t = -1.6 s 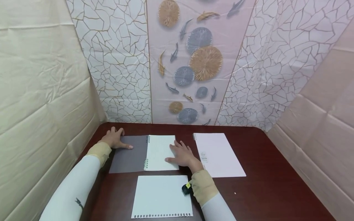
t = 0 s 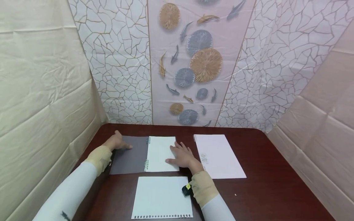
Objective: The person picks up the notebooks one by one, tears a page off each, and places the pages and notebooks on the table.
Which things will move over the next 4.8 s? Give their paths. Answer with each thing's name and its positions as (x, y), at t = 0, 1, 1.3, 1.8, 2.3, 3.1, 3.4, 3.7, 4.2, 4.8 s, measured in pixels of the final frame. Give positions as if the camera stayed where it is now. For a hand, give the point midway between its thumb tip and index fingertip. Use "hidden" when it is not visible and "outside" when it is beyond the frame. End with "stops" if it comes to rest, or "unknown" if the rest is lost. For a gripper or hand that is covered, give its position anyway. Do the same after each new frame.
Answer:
small spiral notebook with translucent cover: (148, 155) (149, 153) (150, 153) (155, 153) (159, 154) stops
left hand: (129, 139) (125, 144) (129, 137) (139, 132) (149, 130) (170, 140) (174, 143) (176, 146) (179, 154) (182, 161)

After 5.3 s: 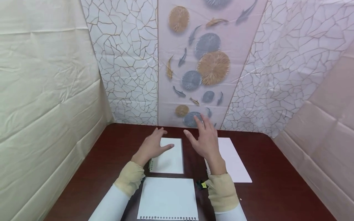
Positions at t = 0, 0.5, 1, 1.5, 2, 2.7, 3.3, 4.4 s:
left hand: (174, 138) (160, 126) (157, 128) unknown

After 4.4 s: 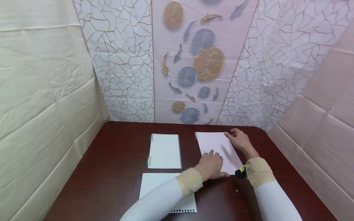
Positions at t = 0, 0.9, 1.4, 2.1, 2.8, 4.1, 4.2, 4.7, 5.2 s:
large pale pink spiral notebook: (219, 152) (218, 152) (220, 151) (219, 151) (217, 148) (201, 152) stops
left hand: (225, 167) (228, 171) (232, 169) (229, 162) (225, 148) (183, 145) (181, 147) (174, 157) (178, 161)
right hand: (231, 131) (236, 146) (238, 148) (240, 145) (224, 150) (224, 152) unknown

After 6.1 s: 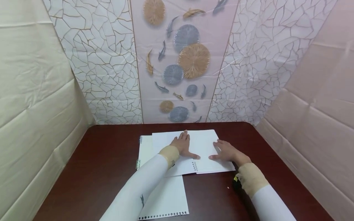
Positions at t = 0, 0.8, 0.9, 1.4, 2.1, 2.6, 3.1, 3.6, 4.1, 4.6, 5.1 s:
right hand: (215, 148) (214, 137) (213, 138) (218, 128) (219, 135) stops

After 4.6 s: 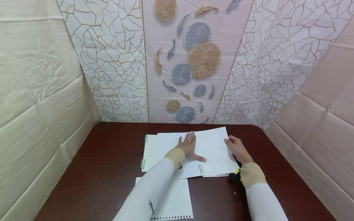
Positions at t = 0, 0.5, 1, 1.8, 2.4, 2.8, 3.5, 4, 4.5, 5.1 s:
large white notebook page: (216, 152) (216, 153) (216, 152) (217, 152) (219, 153) (220, 153) (224, 152) (234, 147) (250, 148) (253, 155)
left hand: (203, 146) (203, 146) (204, 146) (207, 152) stops
right hand: (229, 140) (229, 140) (228, 137) (231, 145) (236, 151) (237, 152) (238, 151) (248, 143) (264, 142) (269, 152)

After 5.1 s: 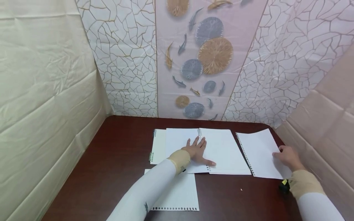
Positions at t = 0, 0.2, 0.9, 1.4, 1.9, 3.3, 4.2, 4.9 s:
right hand: (280, 152) (280, 153) (271, 139) (239, 131) (225, 144) (225, 150) stops

